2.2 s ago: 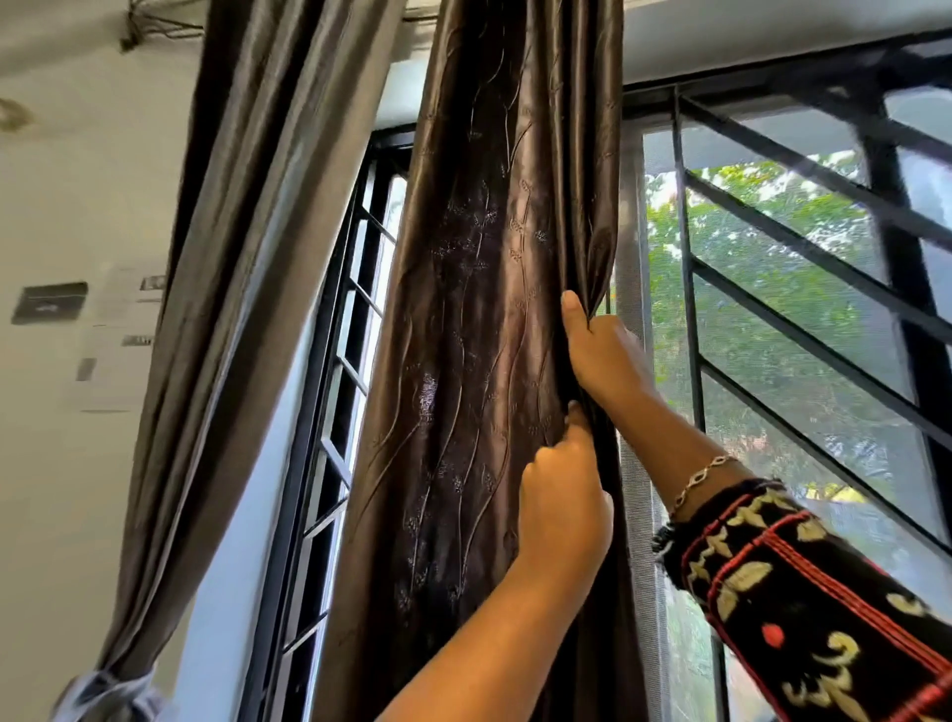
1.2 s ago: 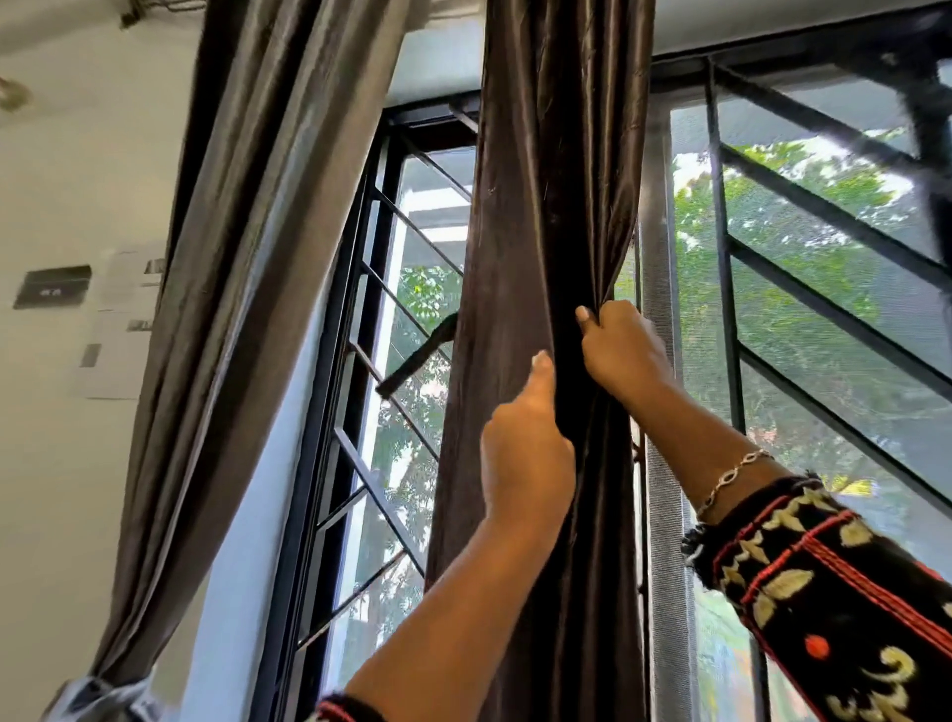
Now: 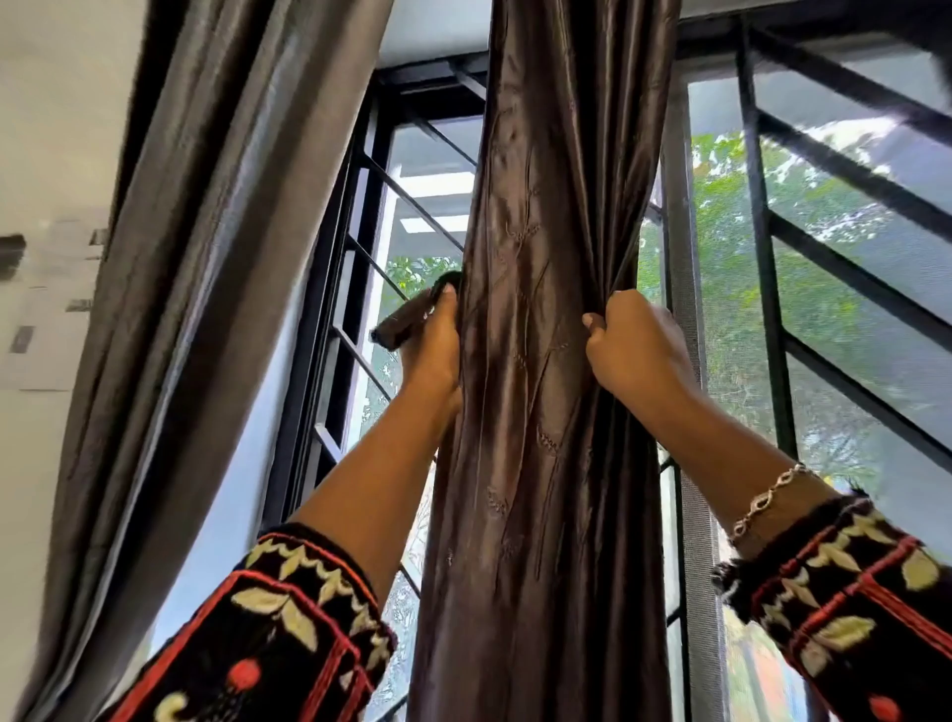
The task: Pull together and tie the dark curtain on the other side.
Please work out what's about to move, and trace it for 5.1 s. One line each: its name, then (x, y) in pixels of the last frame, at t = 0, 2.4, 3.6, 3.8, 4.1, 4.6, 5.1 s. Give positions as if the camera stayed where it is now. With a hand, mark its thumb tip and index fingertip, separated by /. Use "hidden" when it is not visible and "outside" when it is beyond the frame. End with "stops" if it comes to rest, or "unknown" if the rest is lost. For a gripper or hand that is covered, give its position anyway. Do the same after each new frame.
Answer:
dark brown curtain: (550, 357) (593, 312) (649, 346) (661, 351) (654, 341) (631, 342) (597, 334)
dark fabric curtain tie: (412, 316) (534, 261) (678, 343) (702, 327) (698, 235) (683, 191) (632, 222)
left hand: (459, 291)/(466, 293) (587, 301)/(597, 297) (639, 301)/(658, 286) (662, 314)/(662, 306) (677, 284)/(660, 283) (676, 241)/(656, 240) (618, 226)/(616, 213)
right hand: (595, 317)/(611, 340) (555, 356)/(521, 370) (728, 261)/(728, 260) (725, 214)/(737, 217) (663, 195)/(664, 187) (648, 168)/(644, 158) (626, 232)/(651, 218)

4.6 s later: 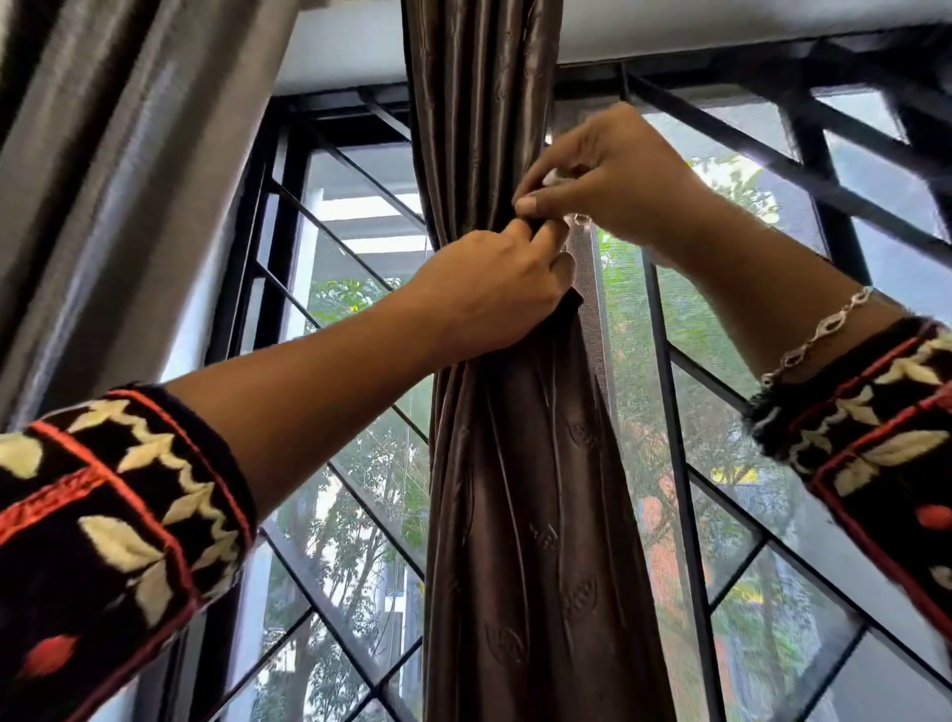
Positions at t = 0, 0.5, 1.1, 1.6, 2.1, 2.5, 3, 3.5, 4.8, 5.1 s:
dark brown curtain: (513, 365) (478, 360) (472, 351) (453, 351) (445, 372) (445, 377) (476, 368) (501, 377) outside outside
dark fabric curtain tie: (543, 226) (496, 255) (481, 210) (450, 193) (434, 287) (438, 326) (465, 298) (484, 303) hidden hidden
left hand: (541, 271)/(531, 269) (489, 258)/(492, 245) (468, 252)/(469, 187) (429, 236)/(435, 226) (433, 275)/(417, 284) (439, 290)/(447, 320) (413, 306)/(412, 297) (481, 381)/(455, 382) outside unknown
right hand: (513, 205)/(511, 195) (486, 265)/(511, 251) (505, 174)/(519, 184) (431, 190)/(456, 203) (462, 252)/(441, 300) (434, 277)/(426, 322) (502, 291)/(501, 304) (499, 337)/(514, 345) outside unknown

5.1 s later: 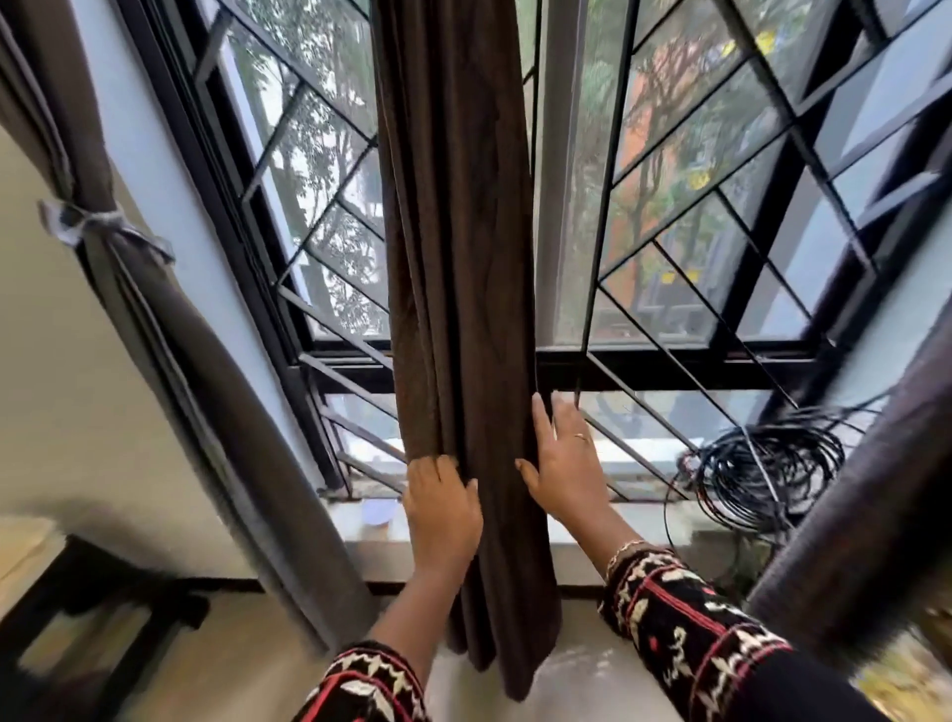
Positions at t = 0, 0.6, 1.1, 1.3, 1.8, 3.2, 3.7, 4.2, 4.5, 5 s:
dark brown curtain: (464, 298) outside stops
dark brown curtain: (870, 521) (870, 521) (870, 521) (870, 521) outside outside outside outside outside outside
left hand: (476, 490)/(457, 471) (615, 607)/(614, 538) (816, 552)/(811, 491) (889, 442)/(862, 397) outside outside unknown
right hand: (520, 458)/(541, 395) (697, 636)/(712, 552) (908, 595)/(929, 527) outside outside unknown

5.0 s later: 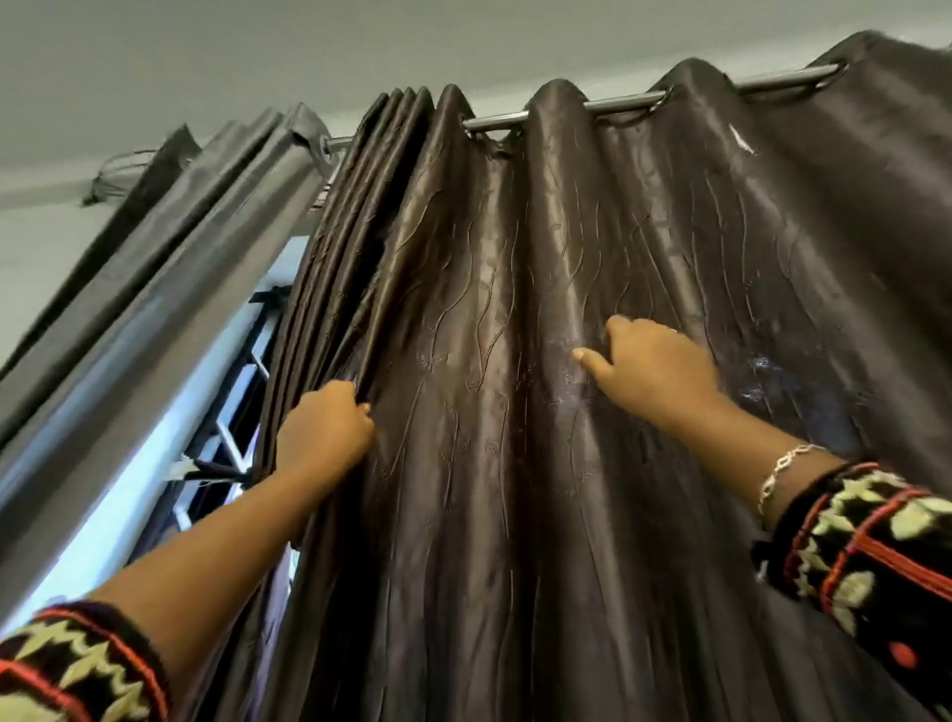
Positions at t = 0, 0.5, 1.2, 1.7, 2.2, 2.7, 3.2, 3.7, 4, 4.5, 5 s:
dark brown curtain: (595, 402) (474, 420) (533, 431) (602, 427) (543, 413) (495, 420) (570, 426) (516, 423) (456, 422) (493, 432) (766, 389)
left hand: (364, 399)/(348, 415) (339, 426)/(332, 451) (352, 432)/(346, 445) (383, 434)/(378, 453) (358, 433)/(352, 450) (336, 426)/(329, 454) (370, 441)/(365, 458) (360, 441)/(359, 457) (347, 438)/(347, 453) (379, 414)/(373, 390) (707, 366)/(709, 336)
right hand: (570, 347)/(611, 339) (513, 354)/(520, 348) (449, 333)/(463, 348) (743, 329)/(801, 293) (635, 324)/(635, 323) (501, 324)/(497, 331) (792, 296)/(884, 244) (699, 304)/(708, 302) (538, 316)/(541, 311) (590, 323)/(591, 316) (840, 305)/(826, 300)

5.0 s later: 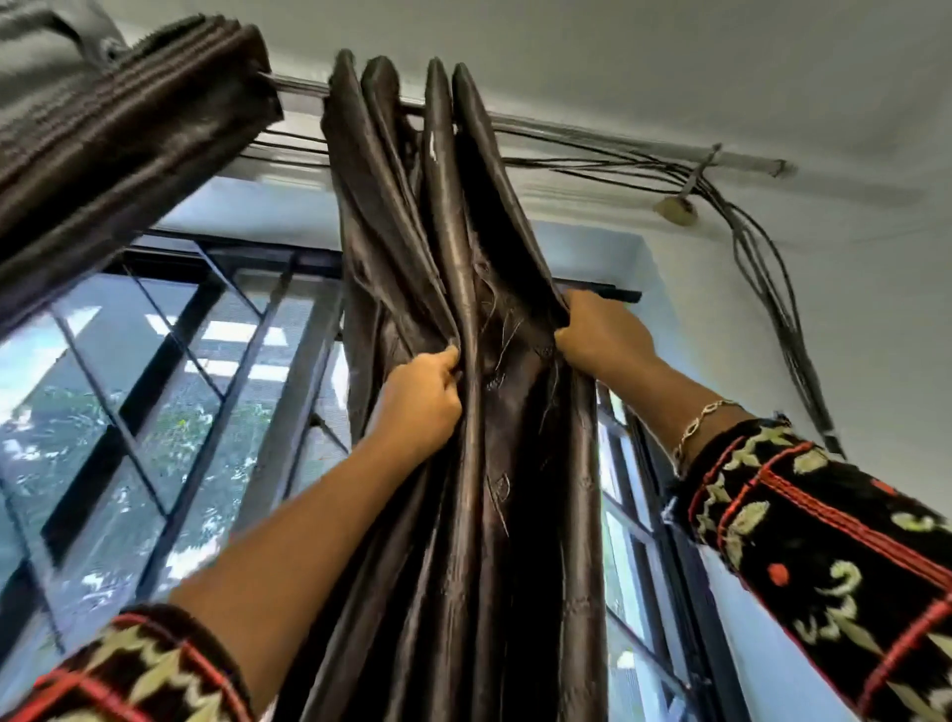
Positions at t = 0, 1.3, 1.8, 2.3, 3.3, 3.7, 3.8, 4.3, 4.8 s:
dark brown curtain: (483, 395) (657, 623) outside outside outside outside outside outside outside
left hand: (445, 368)/(459, 340) (591, 564)/(577, 527) outside/(545, 663) outside outside outside outside outside outside
right hand: (567, 326)/(562, 321) (747, 548)/(753, 544) (766, 719)/outside outside outside outside outside outside outside

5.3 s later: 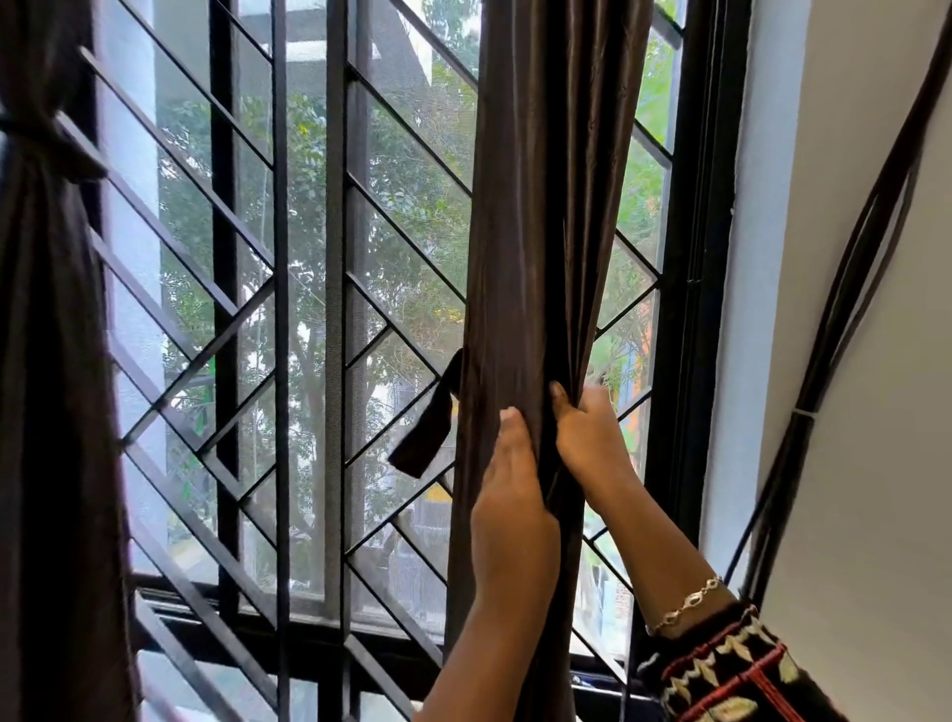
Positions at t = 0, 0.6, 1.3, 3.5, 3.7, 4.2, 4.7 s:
dark brown curtain: (528, 357) (538, 347) (546, 335) (574, 366) (577, 370) (560, 372) (557, 371)
dark fabric curtain tie: (428, 424) (428, 424) (438, 417) (552, 400) (582, 413) (595, 397) (572, 412)
left hand: (534, 475)/(504, 397) (514, 468)/(458, 443) (493, 361)/(496, 341) (515, 403)/(539, 348) (587, 392)/(599, 380) (587, 379)/(598, 381) (551, 379)/(556, 379)
right hand: (549, 374)/(542, 394) (546, 389)/(536, 401) (550, 394)/(544, 397) (612, 370)/(603, 396) (608, 365)/(600, 383) (596, 384)/(583, 386) (611, 378)/(619, 389)

